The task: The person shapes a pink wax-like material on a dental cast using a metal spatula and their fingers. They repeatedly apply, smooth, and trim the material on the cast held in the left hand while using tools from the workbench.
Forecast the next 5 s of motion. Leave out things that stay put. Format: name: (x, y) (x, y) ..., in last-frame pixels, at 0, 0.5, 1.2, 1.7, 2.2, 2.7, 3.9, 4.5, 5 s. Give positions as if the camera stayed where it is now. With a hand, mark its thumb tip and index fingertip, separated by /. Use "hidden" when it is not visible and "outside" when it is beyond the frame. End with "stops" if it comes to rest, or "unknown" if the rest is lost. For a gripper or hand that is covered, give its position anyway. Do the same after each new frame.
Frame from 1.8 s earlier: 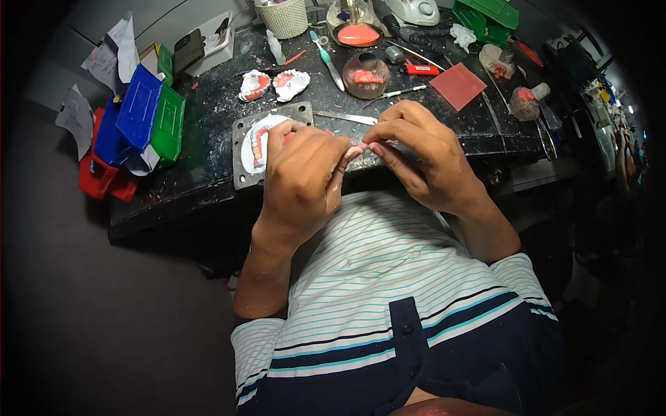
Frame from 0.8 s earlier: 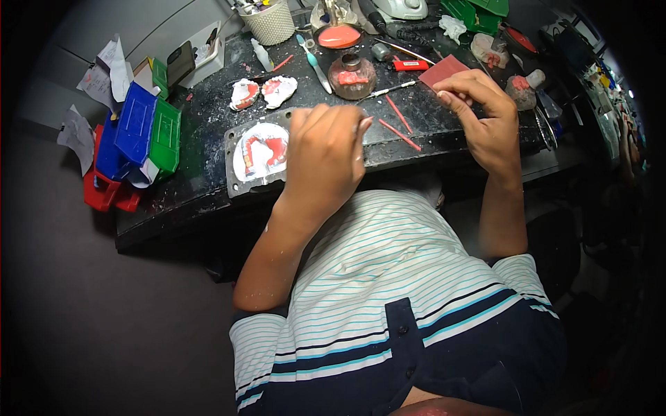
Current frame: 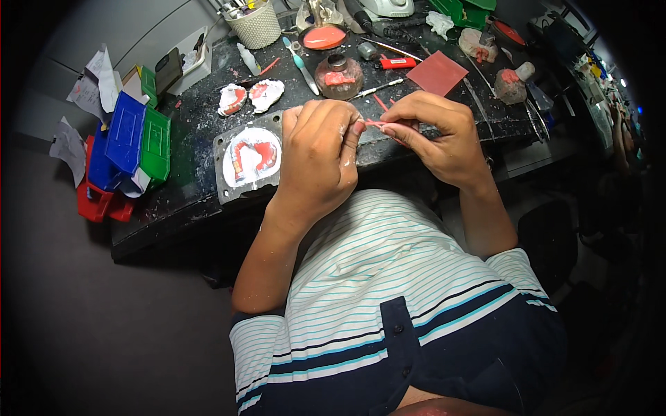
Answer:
metal dental flask with plaster cast: (253, 157) (257, 155) (266, 153) (243, 159) (243, 159) (243, 159) (268, 152) stops
thin pink wax strip: (374, 124) (365, 58) (350, 54) (329, 124) (331, 130) (334, 130) (275, 161) (276, 164) (283, 165)
left hand: (359, 124)/(357, 123) (265, 174)/(239, 115) (276, 185)/(240, 126) (322, 132)/(318, 112) (328, 136)/(325, 133) (319, 135)/(317, 132) (244, 167)/(247, 140) (285, 191)/(268, 158) (292, 189)/(276, 168)
right hand: (388, 130)/(388, 119) (382, 65)/(383, 60) (360, 59)/(363, 54) (345, 125)/(345, 119) (355, 139)/(342, 126) (358, 135)/(350, 122) (294, 163)/(293, 154) (293, 170)/(292, 160) (300, 170)/(294, 160)

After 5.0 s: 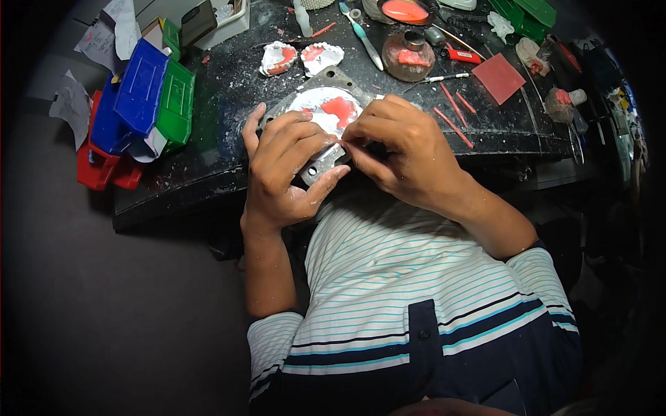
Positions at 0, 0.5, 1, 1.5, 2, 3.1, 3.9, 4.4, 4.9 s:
short pink wax strip: (465, 102) (465, 102) (465, 102) (465, 102) hidden (447, 55) (435, 38) (421, 101) (413, 111)
left hand: (344, 170)/(330, 145) (343, 169)/(331, 144) (343, 167)/(332, 143) (343, 167)/(336, 142) (335, 167)/(332, 141) (327, 176)/(308, 102) (337, 183)/(313, 109) (390, 104)/(391, 82) (383, 105)/(381, 94)
right hand: (357, 150)/(354, 138) (364, 176)/(347, 151) (361, 180)/(345, 151) (370, 192)/(350, 154) (426, 133)/(421, 116) (464, 63)/(460, 56) (449, 48)/(447, 41) (447, 111)/(443, 96) (432, 121)/(430, 107)

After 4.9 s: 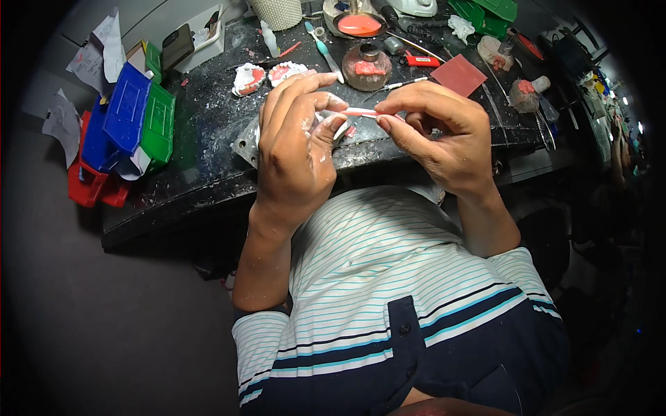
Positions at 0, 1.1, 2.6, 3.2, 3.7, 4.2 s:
metal dental flask with plaster cast: (287, 135) (304, 145) (302, 145) (302, 142) stops
short pink wax strip: (361, 114) (319, 141) (328, 143) (328, 138) (331, 137) (333, 138)
left hand: (340, 113)/(337, 104) (340, 200)/(295, 123) (345, 194)/(322, 143) (341, 190)/(331, 139) (336, 187)/(328, 139) (331, 188)/(329, 139)
right hand: (385, 123)/(382, 111) (345, 155)/(343, 144) (360, 141)/(349, 133) (353, 147)/(344, 137) (350, 148)/(348, 137) (348, 148)/(348, 137)

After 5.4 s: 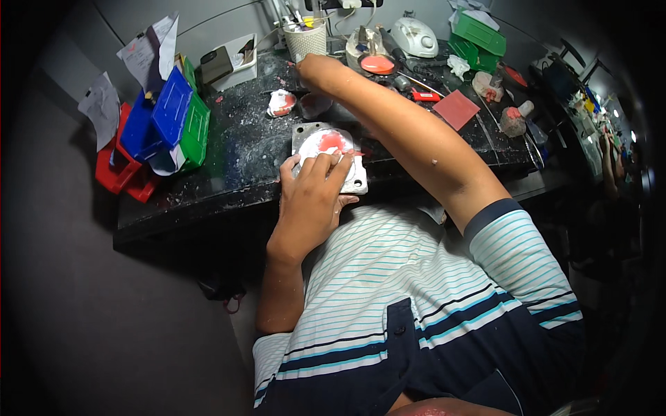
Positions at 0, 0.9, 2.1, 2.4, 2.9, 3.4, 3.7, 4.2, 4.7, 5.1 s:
curved pink wax strip: (292, 64) (356, 134) hidden hidden (357, 152) (360, 151) (362, 151) (365, 150) hidden hidden
right hand: (304, 81)/(303, 77) (367, 140)/(361, 130) (364, 168)/(360, 151) (368, 163)/(363, 149) (360, 157)/(359, 146) (369, 165)/(362, 153) (368, 171)/(361, 154) (373, 151)/(371, 142) (364, 160)/(353, 150) (363, 158)/(358, 147)

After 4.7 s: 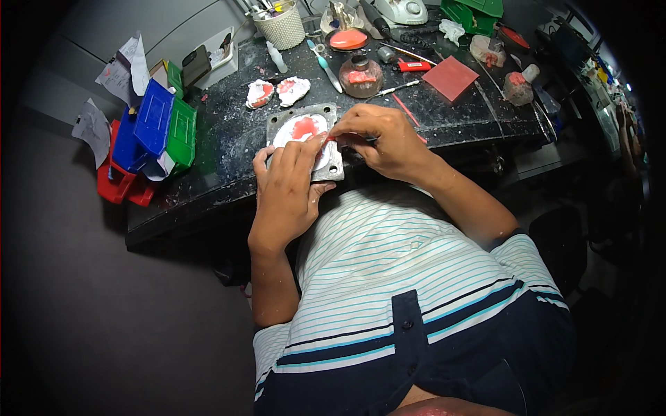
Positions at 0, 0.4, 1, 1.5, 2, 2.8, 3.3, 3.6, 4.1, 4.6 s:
left hand: (330, 183)/(324, 137) (330, 184)/(327, 137) (329, 182)/(330, 138) (327, 182)/(329, 138) (328, 182)/(329, 137) (328, 183)/(329, 139) (329, 183)/(331, 138) (329, 183)/(332, 138) (324, 182)/(318, 131) (291, 171)/(290, 129)
right hand: (348, 143)/(334, 134) (347, 141)/(340, 130) (352, 149)/(342, 136) (348, 152)/(339, 136) (342, 143)/(343, 136) (347, 142)/(346, 134) (345, 144)/(342, 137) (352, 154)/(340, 140) (374, 115)/(376, 111) (407, 98)/(401, 80)

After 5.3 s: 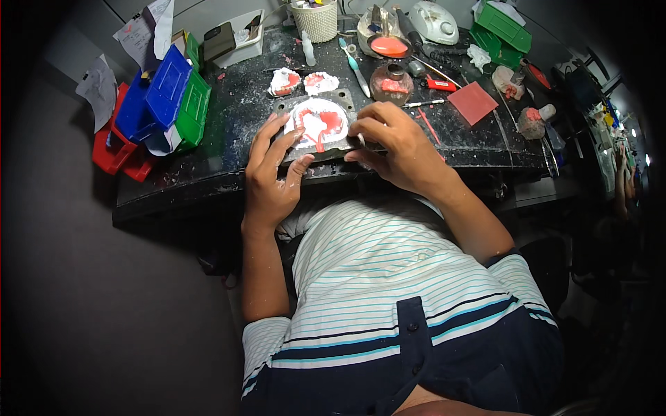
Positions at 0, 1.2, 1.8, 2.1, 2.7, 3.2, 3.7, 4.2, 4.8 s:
short pink wax strip: (319, 146) (322, 147) (322, 147) (321, 144) hidden hidden (319, 146) (315, 147) (306, 151)
curved pink wax strip: (321, 148) (322, 148) (322, 149) hidden hidden hidden (320, 148) (315, 149) (305, 155)
left hand: (311, 153)/(301, 131) (320, 154)/(317, 143) (318, 154)/(315, 145) (315, 155)/(313, 147) (312, 156)/(316, 148) (312, 154)/(301, 136) (316, 153)/(301, 126) (310, 153)/(279, 117) (286, 176)/(230, 128)
right hand: (354, 159)/(352, 132) (336, 159)/(325, 125) (335, 158)/(325, 128) (340, 157)/(329, 139) (338, 157)/(322, 141) (341, 166)/(320, 146) (340, 158)/(322, 126) (333, 156)/(323, 82) (328, 167)/(327, 63)

